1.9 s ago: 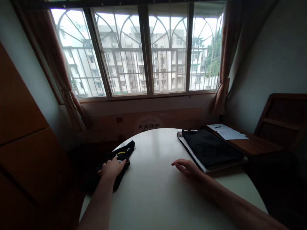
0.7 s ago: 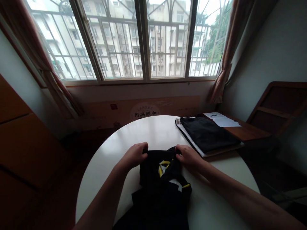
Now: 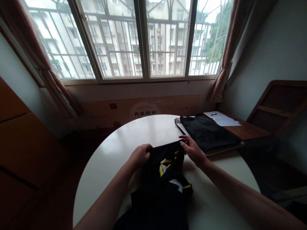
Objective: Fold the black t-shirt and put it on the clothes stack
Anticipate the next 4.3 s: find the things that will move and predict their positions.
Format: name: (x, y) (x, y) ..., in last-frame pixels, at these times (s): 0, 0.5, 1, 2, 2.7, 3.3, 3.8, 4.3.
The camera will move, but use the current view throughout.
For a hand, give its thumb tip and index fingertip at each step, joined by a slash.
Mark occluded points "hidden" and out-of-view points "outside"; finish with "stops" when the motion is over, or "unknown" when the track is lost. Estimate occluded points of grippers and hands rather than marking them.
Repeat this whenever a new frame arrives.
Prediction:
black t-shirt with white lettering: (159, 190) (160, 195) (156, 195) (158, 195) (158, 197) (157, 191) (169, 155) (169, 159)
left hand: (147, 154)/(154, 150) (145, 149)/(151, 148) (146, 152)/(150, 151) (147, 149)/(143, 154) (142, 160)/(151, 159) (148, 158)/(153, 150) (117, 133)/(115, 128) (100, 137)/(100, 131)
right hand: (180, 142)/(179, 138) (185, 147)/(178, 136) (176, 156)/(166, 146) (181, 148)/(173, 140) (181, 153)/(173, 147) (177, 188)/(163, 166) (209, 136)/(207, 133) (214, 130)/(212, 123)

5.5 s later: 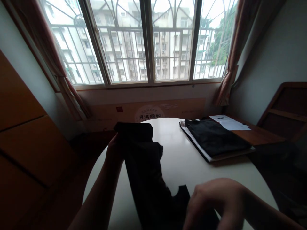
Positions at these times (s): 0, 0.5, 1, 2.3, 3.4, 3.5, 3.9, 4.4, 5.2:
black t-shirt with white lettering: hidden hidden (151, 184) (151, 199) (157, 195) (158, 194) (160, 195) (159, 196) (162, 194)
right hand: outside/(182, 229) (169, 171)/(169, 152) (180, 151)/(176, 151) (180, 210)/(175, 191) (190, 144)/(191, 129) (186, 154)/(185, 138) (192, 169)/(190, 167) (178, 180)/(171, 178) (182, 156)/(186, 158)

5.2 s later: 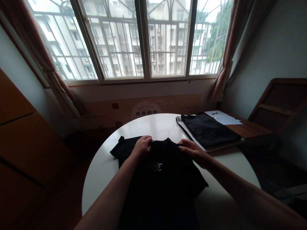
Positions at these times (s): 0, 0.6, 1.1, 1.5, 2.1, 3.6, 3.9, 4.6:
black t-shirt with white lettering: (159, 184) (161, 184) (158, 183) (163, 182) (162, 183) (159, 176) (159, 169) (157, 155)
left hand: (150, 145)/(154, 143) (147, 140)/(148, 142) (141, 141)/(143, 139) (140, 143)/(141, 138) (125, 146)/(122, 139) (145, 140)/(144, 137) (145, 135)/(143, 132) (145, 127)/(141, 124)
right hand: (178, 148)/(181, 150) (182, 140)/(177, 144) (190, 148)/(182, 138) (200, 135)/(197, 135) (187, 143)/(182, 137) (164, 144)/(167, 136) (162, 138)/(165, 130) (159, 127)/(162, 122)

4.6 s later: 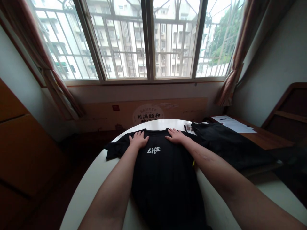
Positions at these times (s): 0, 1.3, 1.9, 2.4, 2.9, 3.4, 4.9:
black t-shirt with white lettering: (163, 172) (165, 182) (169, 187) (177, 179) (175, 171) (171, 176) outside
left hand: (148, 136)/(144, 132) (132, 171)/(130, 170) (140, 182)/(138, 164) (169, 193)/(164, 192) (179, 223)/(184, 212) (118, 170)/(125, 165) unknown
right hand: (165, 136)/(168, 130) outside outside (260, 186)/(246, 176) (233, 176)/(225, 155) (260, 192)/(267, 189) unknown

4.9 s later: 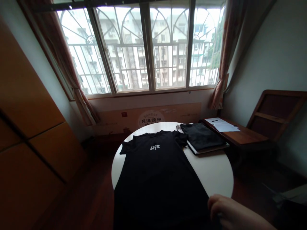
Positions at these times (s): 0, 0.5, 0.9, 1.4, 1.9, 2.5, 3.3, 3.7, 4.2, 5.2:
black t-shirt with white lettering: (158, 179) (161, 170) (161, 166) (159, 163) (156, 162) (157, 165) (157, 164) (156, 162) (157, 161) (159, 159)
right hand: (225, 223)/(215, 228) (191, 142)/(188, 142) (189, 134)/(186, 130) (181, 134)/(185, 135) (184, 127)/(184, 130) (186, 132)/(186, 132) (184, 134)/(184, 130) (176, 133)/(174, 130) (159, 137)/(162, 133) unknown

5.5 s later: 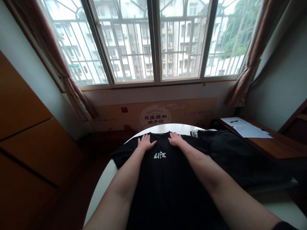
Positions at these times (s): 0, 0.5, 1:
right hand: (168, 138)/(170, 133) (173, 134)/(176, 132) (177, 130)/(175, 129)

